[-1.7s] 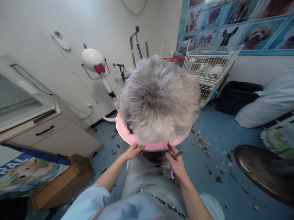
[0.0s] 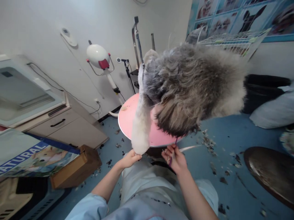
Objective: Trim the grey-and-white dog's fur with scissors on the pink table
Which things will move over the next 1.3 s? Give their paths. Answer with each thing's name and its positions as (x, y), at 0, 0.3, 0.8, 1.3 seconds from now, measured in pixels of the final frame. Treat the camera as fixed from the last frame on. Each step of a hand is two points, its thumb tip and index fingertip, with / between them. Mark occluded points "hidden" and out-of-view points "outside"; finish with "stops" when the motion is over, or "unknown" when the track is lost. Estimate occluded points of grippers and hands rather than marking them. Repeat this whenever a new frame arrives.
steel grooming scissors: (182, 150) (170, 155) (151, 162) (150, 156)
purple grooming comb: (174, 150) (173, 142) (171, 131) (171, 131)
grey-and-white dog: (179, 92) (181, 86) (168, 78) (164, 80)
right hand: (171, 144)/(169, 148) (166, 139)/(168, 142) (147, 171)/(148, 163) (145, 167)/(147, 159)

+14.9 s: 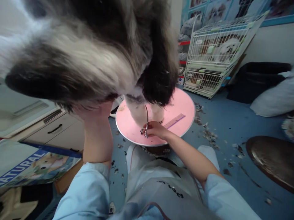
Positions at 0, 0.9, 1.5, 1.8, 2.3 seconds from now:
grey-and-white dog: (110, 55) (114, 59) (115, 60) (112, 60) (111, 61)
left hand: (51, 74)/(80, 58) (57, 98)/(76, 55) (63, 85)/(90, 67) (59, 93)/(79, 57) (56, 91)/(83, 69)
right hand: (143, 134)/(143, 128) (146, 133)/(145, 127) (147, 134)/(145, 129) (148, 132)/(147, 127) (141, 139)/(141, 134)

